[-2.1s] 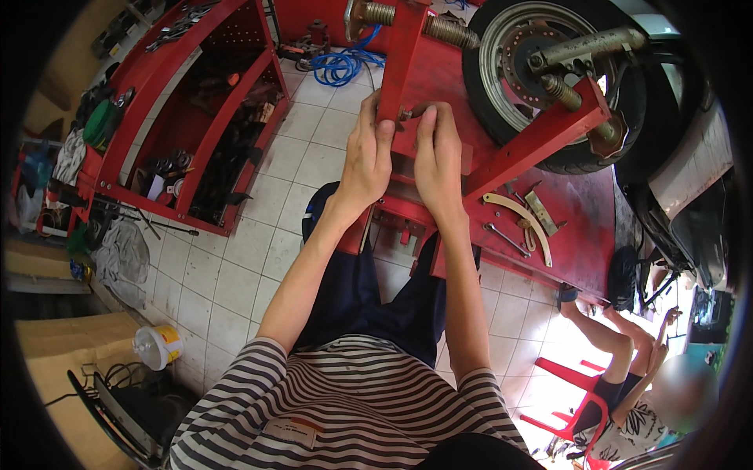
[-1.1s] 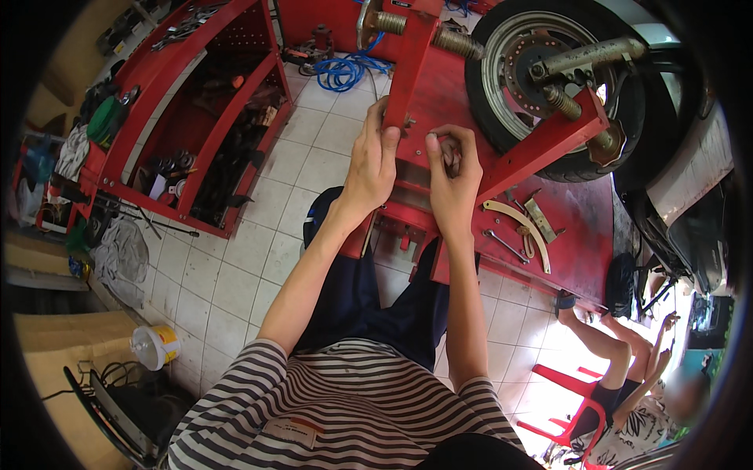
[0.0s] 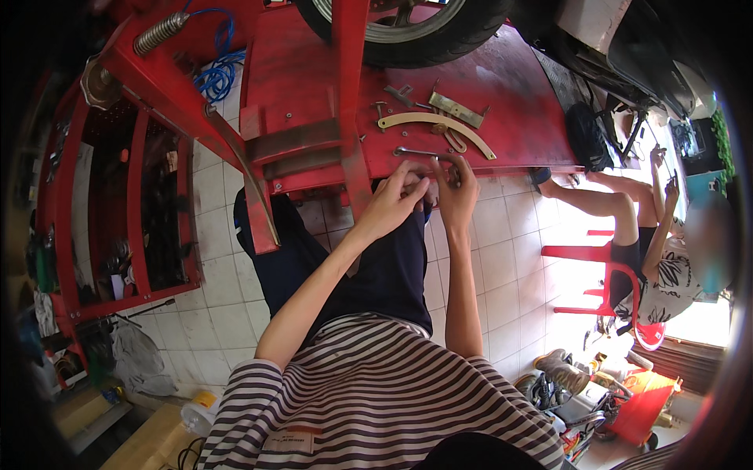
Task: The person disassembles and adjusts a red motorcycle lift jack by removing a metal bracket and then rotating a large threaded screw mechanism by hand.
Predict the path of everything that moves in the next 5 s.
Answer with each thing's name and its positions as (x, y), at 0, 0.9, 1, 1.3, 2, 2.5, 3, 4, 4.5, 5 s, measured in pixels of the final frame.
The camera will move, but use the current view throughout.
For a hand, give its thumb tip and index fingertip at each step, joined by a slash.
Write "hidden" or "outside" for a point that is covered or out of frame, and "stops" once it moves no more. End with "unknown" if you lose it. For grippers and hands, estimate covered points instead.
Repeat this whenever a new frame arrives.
small silver bolt: (211, 108) (234, 102) (234, 98) (232, 102) (231, 103) (227, 104) (226, 105) (222, 110) (208, 112) (208, 112)
small metal washer: hidden hidden hidden (216, 110) (219, 108) (220, 107) (223, 106) (244, 103) (293, 123) (381, 171)
left hand: (425, 179)/(424, 174) (192, 136)/(196, 110) (196, 132)/(202, 106) (207, 128)/(202, 101) (207, 128)/(205, 102) (206, 129)/(204, 103) (207, 128)/(208, 103) (206, 128)/(208, 103) (193, 142)/(178, 126) (382, 174)/(380, 168)
right hand: (436, 165)/(441, 158) (269, 148)/(266, 130) (261, 134)/(258, 115) (232, 116)/(234, 98) (233, 113)/(233, 96) (230, 111)/(234, 95) (235, 108)/(233, 91) (253, 113)/(250, 100) (291, 134)/(290, 121) (385, 171)/(385, 163)

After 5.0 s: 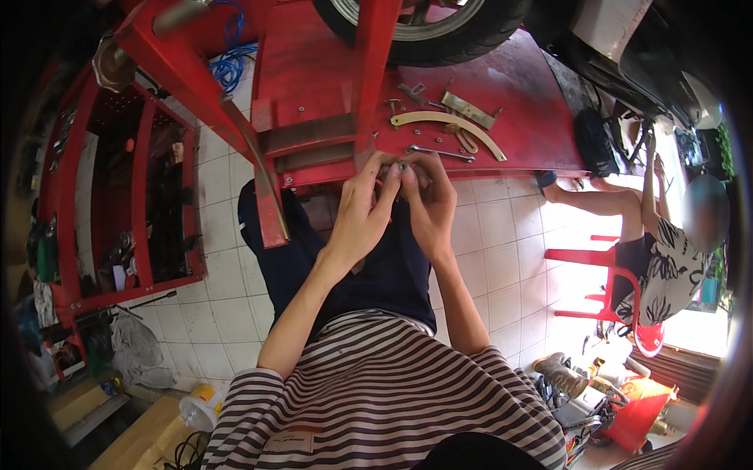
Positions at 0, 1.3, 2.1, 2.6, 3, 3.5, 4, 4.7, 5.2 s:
curved brass-coloured bracket: (260, 162) (260, 162) (255, 174) (255, 173) (250, 178) (261, 199) (263, 202) (238, 199) (276, 84)
small silver bolt: (227, 99) (223, 99) hidden hidden hidden hidden hidden (262, 208) (185, 122)
left hand: (400, 171)/(398, 165) (203, 100)/(217, 107) (205, 98)/(215, 104) (207, 98)/(219, 109) (207, 98)/(221, 110) (208, 99)/(216, 107) (196, 100)/(205, 109) (253, 193)/(287, 209) (188, 79)/(215, 103)
right hand: (402, 169)/(402, 160) (250, 101)/(269, 79) (244, 106)/(253, 95) (247, 104)/(255, 99) (250, 103)/(258, 103) (251, 101)/(258, 108) (252, 84)/(254, 106) (295, 57)/(289, 71) (500, 37)/(434, 75)

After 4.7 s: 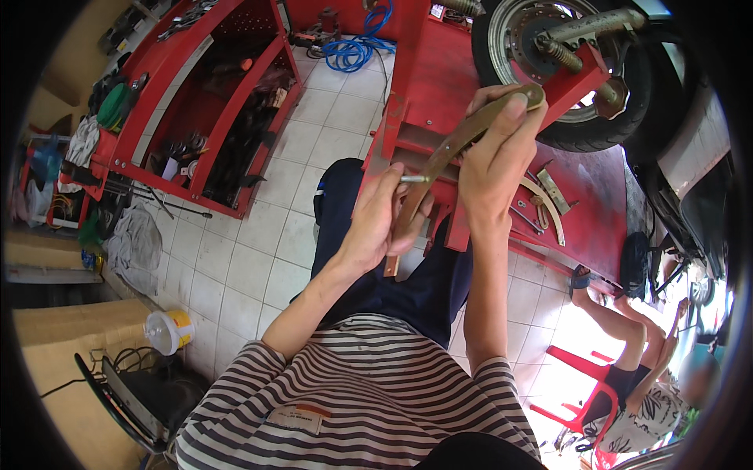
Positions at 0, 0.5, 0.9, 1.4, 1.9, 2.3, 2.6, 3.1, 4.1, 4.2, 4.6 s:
curved brass-coloured bracket: (439, 159) (532, 112) (638, 140) (651, 208) (556, 200) (551, 189) (534, 190) stops
small silver bolt: (413, 179) (464, 84) (575, 73) (608, 173) (523, 186) hidden hidden hidden hidden hidden hidden
large threaded screw with hand wheel: (588, 78) (588, 78) (588, 78) (588, 78) (588, 78) (588, 78) (588, 78) (588, 78) (590, 79) (596, 90) (608, 139)
left hand: (396, 164)/(415, 193) (454, 54)/(442, 81) (567, 56)/(544, 56) (593, 164)/(595, 147) (516, 182)/(517, 173) (507, 187)/(512, 171) (485, 221)/(485, 204) outside (571, 103)/(555, 83) (576, 115)/(558, 91) (571, 175)/(562, 127)
right hand: (517, 96)/(494, 97) (623, 153)/(574, 155) (671, 207)/(632, 197) (665, 279)/(644, 263) (584, 230)/(569, 232) (582, 220)/(569, 218) (544, 255)/(537, 253) (634, 105)/(588, 95) (634, 97)/(605, 75) (639, 117)/(620, 87) (631, 201)/(633, 183)

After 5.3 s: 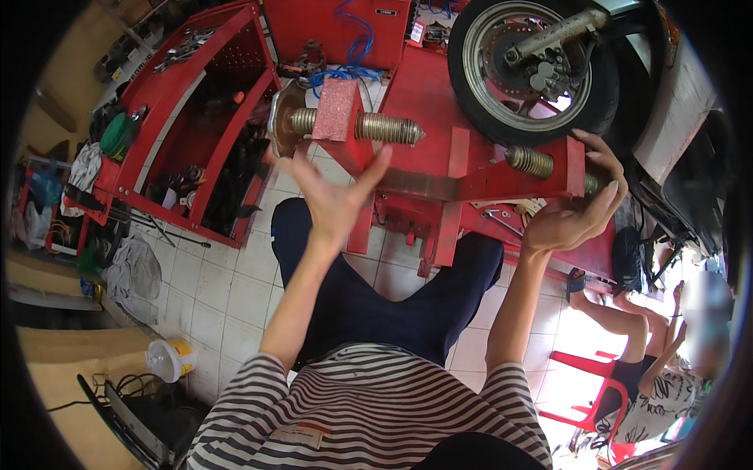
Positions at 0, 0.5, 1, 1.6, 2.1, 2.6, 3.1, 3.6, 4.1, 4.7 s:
red metal jack stand: (414, 186) (415, 187) (397, 181) (396, 179) (393, 177) (392, 179) (391, 179) (391, 180) (394, 178) (398, 180)
large threaded screw with hand wheel: (565, 174) (562, 157) (534, 140) (534, 137) (537, 147) (535, 157) (529, 157) (532, 150) (542, 147) (534, 150)
left hand: (390, 159)/(341, 136) (387, 123)/(379, 138) (355, 109)/(353, 120) (354, 109)/(350, 113) (349, 110)/(348, 113) (346, 116)/(347, 117) (344, 118)/(345, 118) (349, 114)/(347, 117) (351, 110)/(349, 115) (342, 147)/(295, 146)
right hand: (614, 190)/(590, 152) (621, 201)/(598, 168) (600, 146)/(556, 117) (608, 178)/(592, 137) (599, 205)/(594, 177) (638, 196)/(571, 148) (616, 185)/(564, 147) (598, 203)/(539, 164) (603, 229)/(575, 196) (596, 168)/(569, 135)

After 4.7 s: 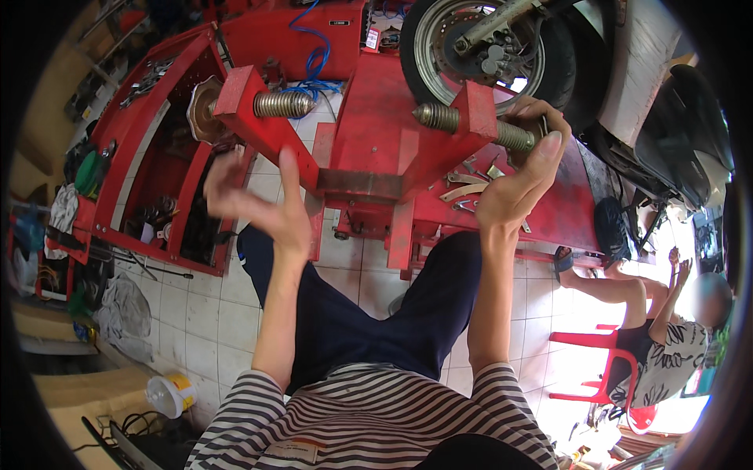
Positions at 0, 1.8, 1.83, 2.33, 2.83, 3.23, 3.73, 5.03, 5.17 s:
large threaded screw with hand wheel: (480, 126) (490, 157) (492, 157) (488, 157) (491, 160) (494, 145) (494, 140) (497, 140) (498, 146)
left hand: (295, 158)/(249, 163) (473, 171)/(463, 156) (474, 169)/(463, 154) (473, 173)/(464, 154) (473, 176)/(466, 155) (470, 171)/(462, 150) (465, 165)/(458, 147) stops
right hand: (553, 134)/(520, 107) (592, 236)/(514, 203) (579, 249)/(505, 222) (609, 226)/(533, 158) (629, 199)/(542, 143) (581, 183)/(507, 150) (571, 210)/(514, 171) (574, 172)/(507, 144) (604, 158)/(525, 129)

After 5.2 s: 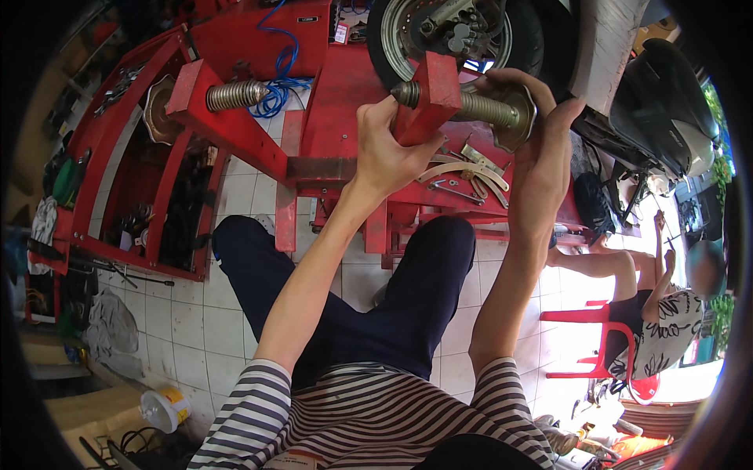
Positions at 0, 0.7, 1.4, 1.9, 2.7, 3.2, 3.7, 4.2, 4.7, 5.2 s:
large threaded screw with hand wheel: (466, 103) (466, 102) (466, 95) (471, 93) (471, 103) (468, 100) (480, 98) (479, 100) (481, 99) (488, 102)
left hand: (436, 135)/(430, 113) (436, 133)/(431, 108) (434, 122)/(425, 108) (423, 120)/(410, 115) (429, 124)/(419, 112) (426, 125)/(413, 119) (438, 125)/(428, 109) (430, 125)/(421, 113) (434, 125)/(425, 110) (437, 125)/(424, 117)
right hand: (576, 103)/(492, 87) (535, 91)/(502, 79) (530, 119)/(484, 114) (553, 143)/(504, 162) (499, 123)/(525, 83) (567, 128)/(504, 100) (541, 174)/(478, 147) (568, 58)/(484, 87) (555, 121)/(476, 119) (511, 160)/(499, 149)

